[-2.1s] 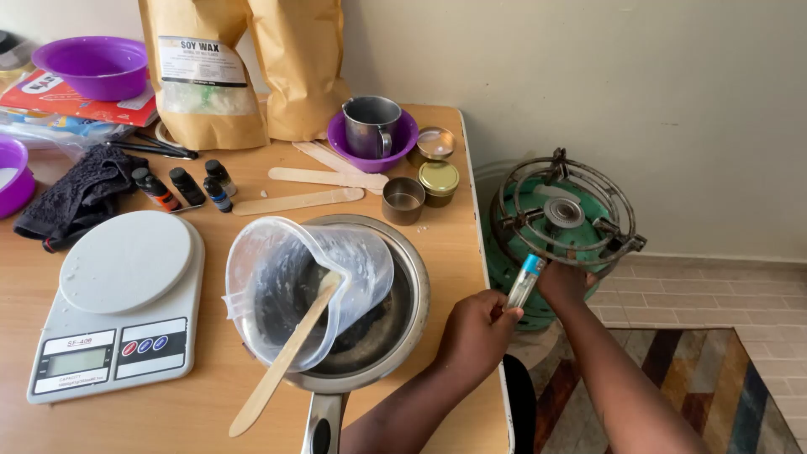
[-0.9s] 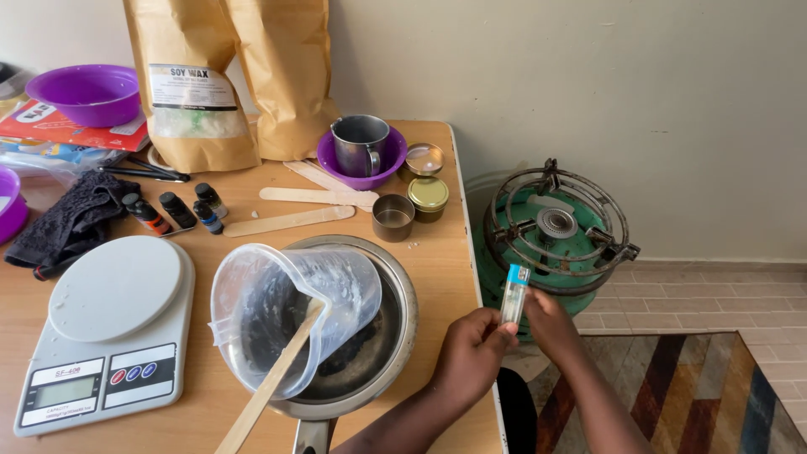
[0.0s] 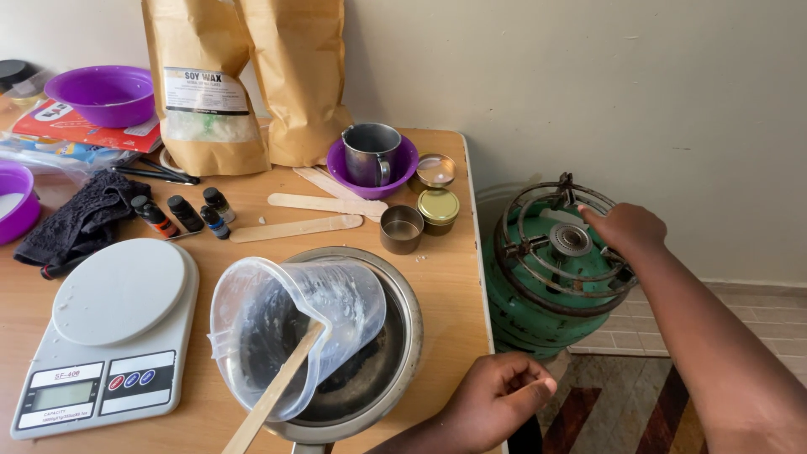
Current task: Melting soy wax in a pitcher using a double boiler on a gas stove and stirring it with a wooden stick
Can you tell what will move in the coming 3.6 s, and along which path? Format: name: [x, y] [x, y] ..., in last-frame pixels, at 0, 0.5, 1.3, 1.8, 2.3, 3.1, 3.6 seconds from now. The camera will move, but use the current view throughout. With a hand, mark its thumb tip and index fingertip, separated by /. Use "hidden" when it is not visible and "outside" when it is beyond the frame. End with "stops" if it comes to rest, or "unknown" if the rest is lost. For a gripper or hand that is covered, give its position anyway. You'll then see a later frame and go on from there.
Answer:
blue lighter: [561, 324] [543, 330] [538, 298] [538, 297] [529, 323] [617, 290] [678, 267]
left hand: [554, 383]/[547, 395] [562, 392]/[559, 404] [559, 393]/[551, 408] [559, 397]/[554, 406] [563, 395]/[556, 408] [570, 403]/[565, 411] [574, 414]/[566, 422]
right hand: [578, 206]/[617, 237] [546, 326]/[546, 305] [532, 293]/[543, 283] [532, 294]/[543, 286] [523, 315]/[517, 297] [588, 218]/[608, 245] [716, 249]/[677, 268]

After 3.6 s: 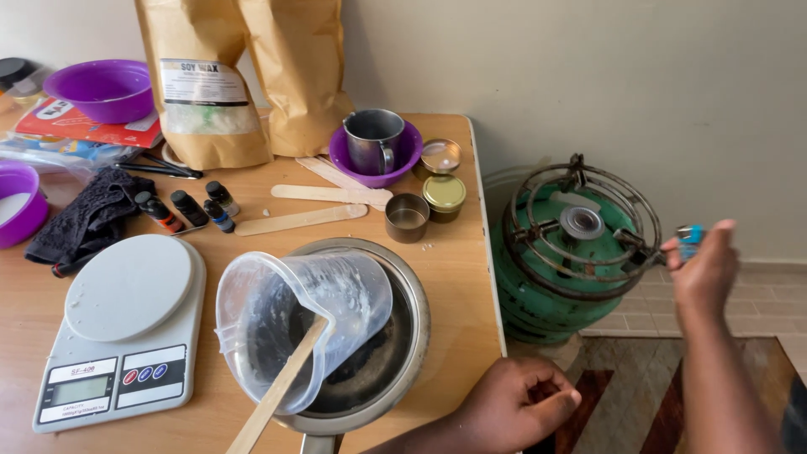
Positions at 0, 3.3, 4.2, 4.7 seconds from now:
blue lighter: [688, 245] [401, 302] stops
steel saucepan with long handle: [339, 340] [564, 232] [620, 182] [617, 186]
clear plastic pitcher: [298, 327] [523, 194] [603, 153] [602, 159]
flat wooden stirring stick: [277, 388] [499, 249] [596, 186] [595, 191]
left hand: [577, 396]/[570, 404] [519, 418]/[508, 401] [621, 279]/[600, 270] [625, 273]/[609, 271]
right hand: [729, 224]/[687, 245] [511, 360]/[479, 335] [595, 259]/[568, 247] [603, 258]/[572, 251]

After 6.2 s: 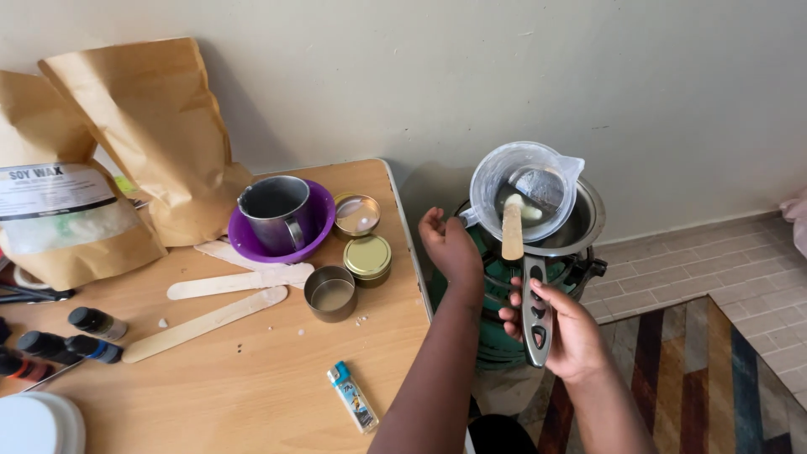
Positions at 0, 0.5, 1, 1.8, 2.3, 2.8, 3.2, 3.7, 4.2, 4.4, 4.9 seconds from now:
steel saucepan with long handle: [549, 218] [546, 216] [534, 214] [532, 213] [525, 211] stops
clear plastic pitcher: [523, 192] [526, 191] [538, 190] [540, 193] stops
flat wooden stirring stick: [512, 228] [513, 228] [519, 227] [527, 232] [527, 233] [523, 223] [557, 209] [554, 213] [557, 186] [562, 184] [544, 192]
left hand: [450, 221]/[439, 209] [464, 214]/[461, 196] [470, 207]/[478, 211] [473, 188]/[480, 212] [469, 191]/[472, 219] [468, 194]/[462, 222] stops
right hand: [534, 283]/[514, 282] [536, 289]/[522, 281] [545, 287]/[530, 283] [561, 281]/[530, 281] [564, 267]/[573, 233] [537, 240]/[529, 221] [579, 202]/[573, 205] [568, 201]/[562, 208] [591, 176]/[578, 174] [599, 178]/[587, 173] [569, 188]/[555, 186]

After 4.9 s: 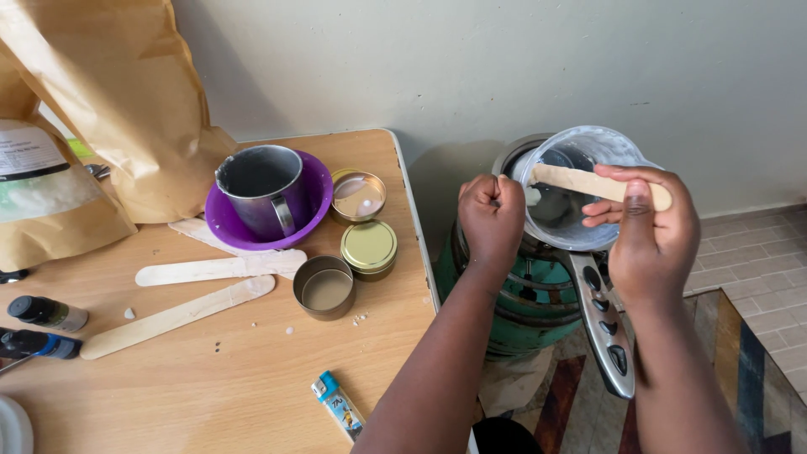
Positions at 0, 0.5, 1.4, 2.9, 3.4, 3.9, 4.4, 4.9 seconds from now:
flat wooden stirring stick: [600, 185] [607, 210] [613, 223] [641, 208] [593, 221] [591, 233] [592, 239] [623, 194]
right hand: [637, 183]/[614, 178] [635, 207]/[613, 205] [666, 217]/[629, 215] [697, 210]/[692, 204] [633, 224]/[620, 216] [617, 229]/[587, 220] [602, 255]/[572, 239] [640, 193]/[622, 182]

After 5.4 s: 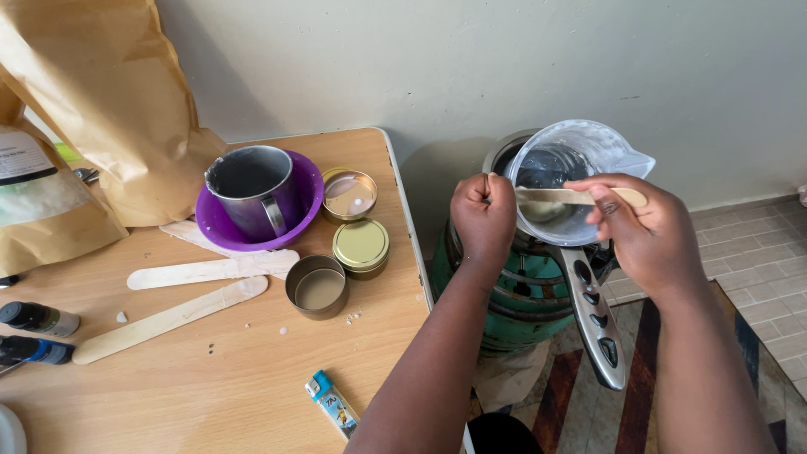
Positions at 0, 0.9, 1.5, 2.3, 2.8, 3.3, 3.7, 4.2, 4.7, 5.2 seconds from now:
flat wooden stirring stick: [581, 197] [579, 195] [589, 173] [607, 192] [581, 179] [600, 195] [580, 173] [600, 195] [577, 177] [601, 188]
right hand: [596, 187]/[573, 186] [592, 194]/[577, 191] [611, 183]/[589, 169] [626, 173]/[614, 180] [583, 180]/[576, 180] [602, 173]/[614, 191] [587, 172]/[591, 174] [602, 177]/[613, 193] [585, 173]/[588, 176] [607, 175]/[621, 173]

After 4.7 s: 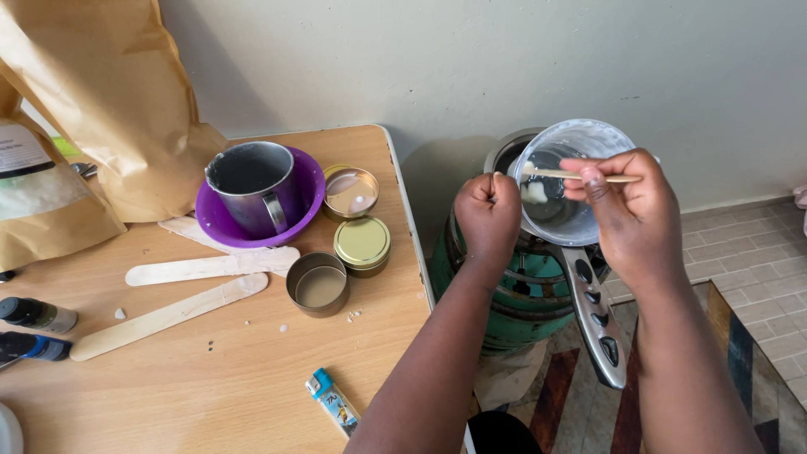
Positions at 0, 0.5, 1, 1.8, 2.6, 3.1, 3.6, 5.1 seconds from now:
steel saucepan with long handle: [557, 198] [557, 198] [557, 198] [557, 198] [557, 198] [557, 198] [557, 198] [554, 182]
flat wooden stirring stick: [581, 175] [605, 186] [582, 192] [585, 187] [582, 188] [603, 179] [590, 196] [601, 217]
right hand: [589, 171]/[592, 174] [611, 173]/[625, 172] [593, 178]/[593, 184] [596, 172]/[596, 180] [590, 179]/[590, 178] [611, 189]/[586, 175] [601, 176]/[591, 195] [581, 300]/[604, 270]

